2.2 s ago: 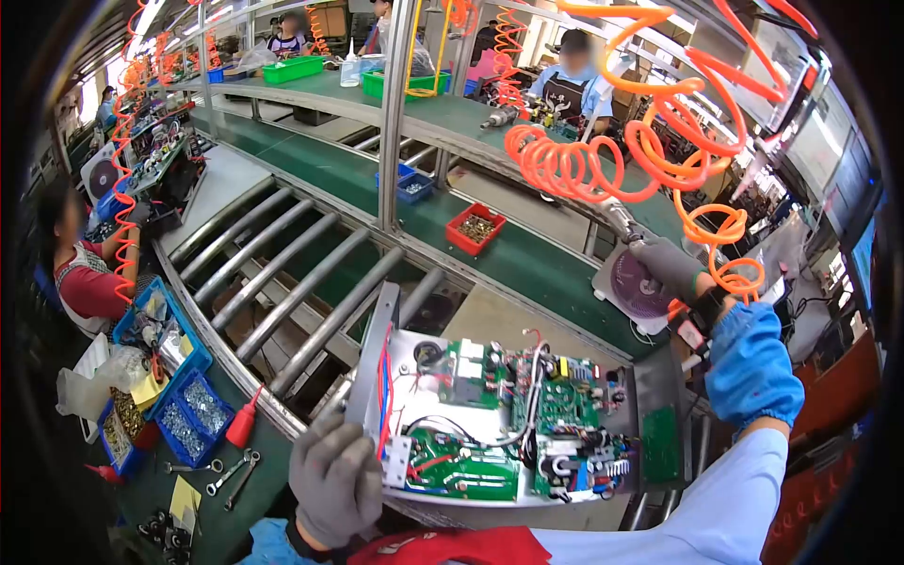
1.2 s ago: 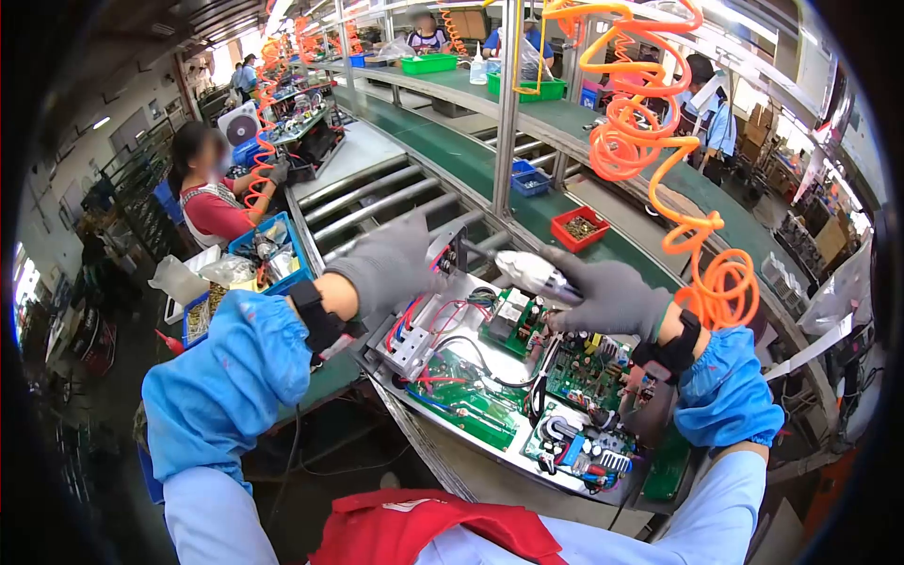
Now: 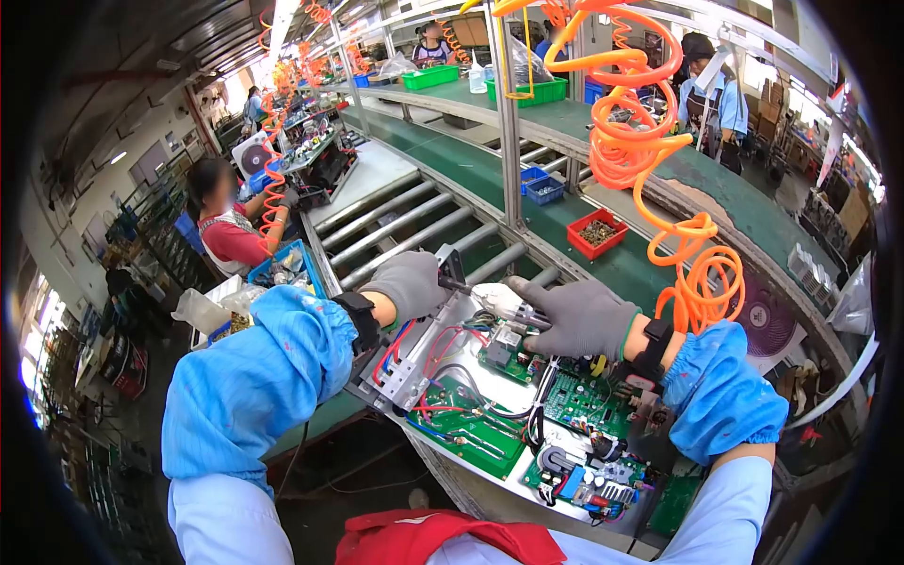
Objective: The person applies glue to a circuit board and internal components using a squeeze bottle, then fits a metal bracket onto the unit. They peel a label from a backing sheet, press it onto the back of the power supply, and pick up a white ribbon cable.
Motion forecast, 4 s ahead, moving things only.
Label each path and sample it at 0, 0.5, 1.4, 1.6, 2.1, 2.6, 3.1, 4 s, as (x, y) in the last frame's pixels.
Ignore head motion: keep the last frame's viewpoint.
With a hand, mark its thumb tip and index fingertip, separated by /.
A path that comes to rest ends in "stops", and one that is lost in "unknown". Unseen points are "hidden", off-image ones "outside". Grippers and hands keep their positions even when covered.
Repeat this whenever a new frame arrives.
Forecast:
open power supply unit with circuit boards: (523, 400) (518, 403) (516, 406) (516, 407) (546, 407) (534, 397) (548, 423) (548, 423)
silver pneumatic screwdriver: (508, 304) (507, 308) (502, 317) (498, 317) (648, 237) hidden hidden hidden
red squeeze glue bottle: (306, 318) (306, 318) (306, 318) (306, 318) (306, 318) (306, 318) (328, 348) (381, 412)
left hand: (442, 293)/(423, 285) (434, 304)/(417, 292) (418, 309)/(412, 289) (419, 307)/(410, 289) (405, 362)/(395, 308) (406, 360)/(394, 321) (326, 359)/(321, 353) (408, 423)/(444, 439)
right hand: (538, 346)/(520, 280) (544, 348)/(520, 286) (538, 354)/(512, 290) (535, 355)/(507, 292) (681, 275)/(669, 231) (712, 205)/(710, 190) (511, 271)/(494, 250) (448, 402)/(466, 420)

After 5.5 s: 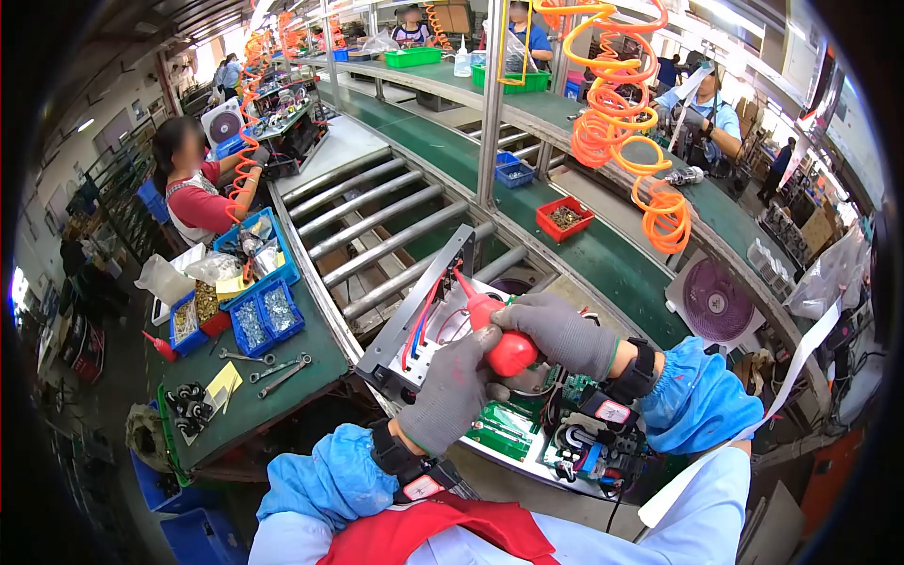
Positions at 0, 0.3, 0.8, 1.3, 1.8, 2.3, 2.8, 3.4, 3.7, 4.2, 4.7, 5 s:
open power supply unit with circuit boards: (530, 403) (530, 403) (530, 403) (530, 403) (520, 383) (521, 388) (507, 383) (512, 389) (507, 393) (509, 390) (512, 388) (506, 376)
red squeeze glue bottle: (499, 336) (500, 344) (494, 349) (430, 396) (295, 327) (305, 333) stops
left hand: (491, 326)/(512, 333) (489, 329)/(512, 337) (482, 336)/(506, 345) (411, 423)/(457, 394) (295, 342)/(284, 335) (358, 328)/(354, 313) (462, 338)/(418, 297) (474, 330)/(444, 291) (477, 332)/(444, 291) (477, 329)/(446, 289) (473, 339)/(443, 298) (405, 254)/(412, 249)
right hand: (497, 315)/(502, 334) (495, 331)/(504, 339) (489, 327)/(499, 345) (476, 340)/(491, 364) (449, 232)/(459, 236) (439, 235)/(452, 257) (463, 257)/(452, 260) (440, 274)/(474, 250) (449, 270)/(470, 251) (456, 263)/(466, 254) (464, 259)/(463, 252) (464, 266)/(463, 248)

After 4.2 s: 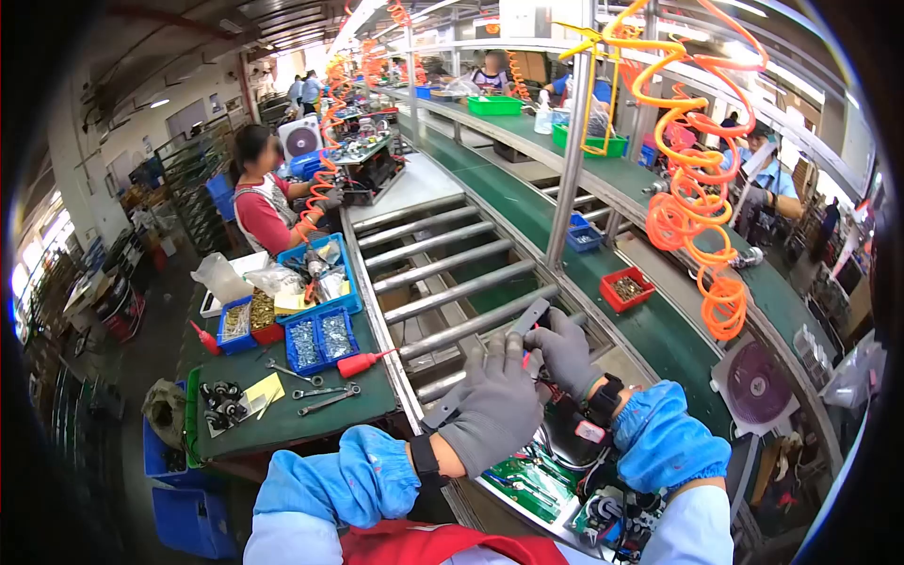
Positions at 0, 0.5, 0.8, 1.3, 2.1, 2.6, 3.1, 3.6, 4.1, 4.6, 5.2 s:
open power supply unit with circuit boards: (551, 455) (555, 453) (548, 438) (580, 454) (619, 448) (611, 451) stops
pair of black caster wheels: (230, 400) (230, 400) (230, 400) (230, 400) (230, 400) (230, 400) (230, 400) (223, 385) (225, 368) stops
left hand: (540, 400)/(517, 359) (535, 409)/(514, 367) (487, 323)/(491, 317) (545, 309)/(557, 319) (508, 477)/(497, 469) (376, 480)/(376, 478) (241, 415)/(243, 414) (231, 403)/(231, 392) (255, 403)/(256, 390) (257, 406)/(257, 391) (245, 399)/(254, 394)
right hand: (529, 334)/(538, 325) (536, 330)/(534, 322) (535, 337)/(535, 318) (637, 535)/(670, 530) (693, 432)/(705, 409) outside (279, 434)/(293, 430) (266, 405)/(280, 399) (267, 395)/(272, 396) (270, 399)/(273, 399) (259, 402)/(263, 402)

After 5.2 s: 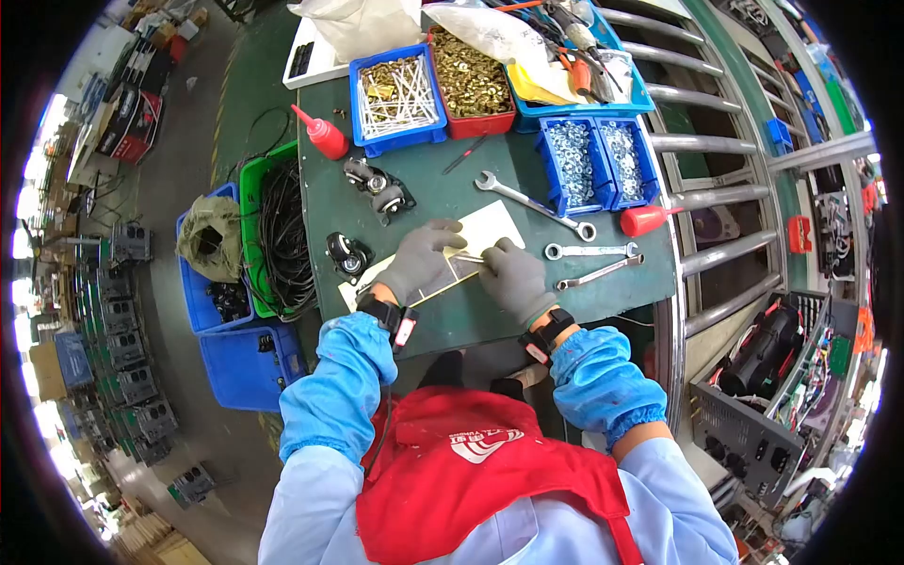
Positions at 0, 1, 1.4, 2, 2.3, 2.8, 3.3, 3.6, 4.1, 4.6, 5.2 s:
open power supply unit with circuit boards: (777, 388) (777, 388) (777, 388) (777, 388) (777, 388) (777, 388) (777, 388) (777, 388) (783, 382) (770, 366) (752, 347)
small translucent label: (463, 261) (720, 472) (747, 499) (755, 482) (755, 480) (755, 478) (754, 476) (754, 476) hidden hidden hidden
metal tweezers: (470, 258) (727, 474) (743, 510) (748, 491) (748, 491) (747, 493) (745, 491) (743, 490) hidden hidden hidden
left hand: (445, 258)/(461, 245) (715, 467)/(709, 460) (743, 493)/(743, 487) (752, 480)/(752, 473) (752, 478)/(752, 472) (753, 478)/(751, 471) (747, 466)/(746, 457) (750, 484)/(739, 488) (791, 485)/(803, 481) (791, 462)/(800, 451) (804, 473)/(805, 460)
right hand: (483, 266)/(488, 265) (713, 482)/(709, 474) (741, 502)/(738, 500) (748, 484)/(748, 482) (749, 482)/(746, 482) (750, 483)/(748, 481) (747, 490)/(747, 486) (741, 485)/(745, 475) (741, 478)/(746, 469) (741, 484)/(752, 473) (814, 491)/(815, 489)

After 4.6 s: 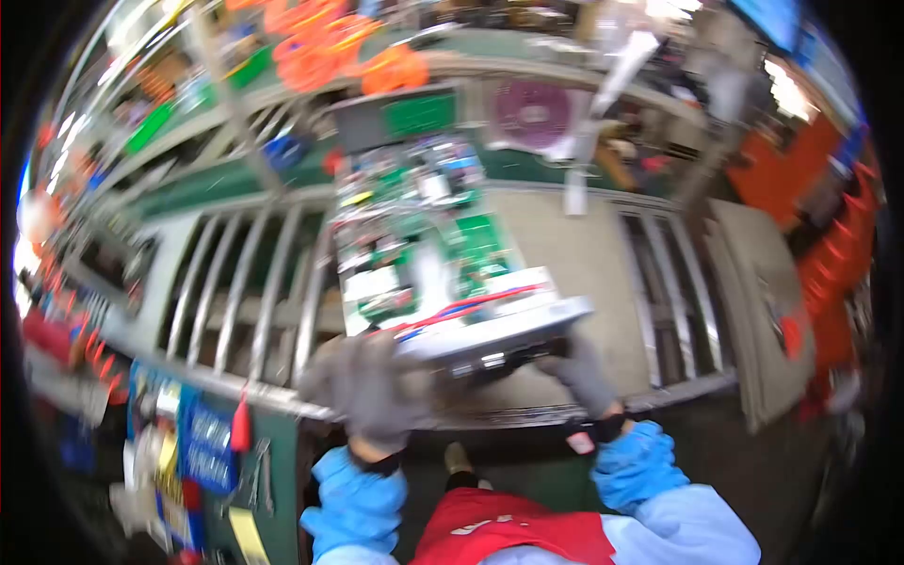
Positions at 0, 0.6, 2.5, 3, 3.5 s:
open power supply unit with circuit boards: (438, 247) (426, 264) stops
long white ribbon strip: (607, 99) (607, 99) (633, 70) (641, 49) (646, 45)
left hand: (407, 356)/(384, 335) (385, 358)/(367, 349) (643, 12)/(642, 16) (652, 11)/(649, 12) (650, 11)/(652, 12)
right hand: (538, 364)/(541, 323) (654, 96)/(653, 92) (682, 27)/(682, 31) (680, 13)/(680, 18) (672, 3)/(676, 12)

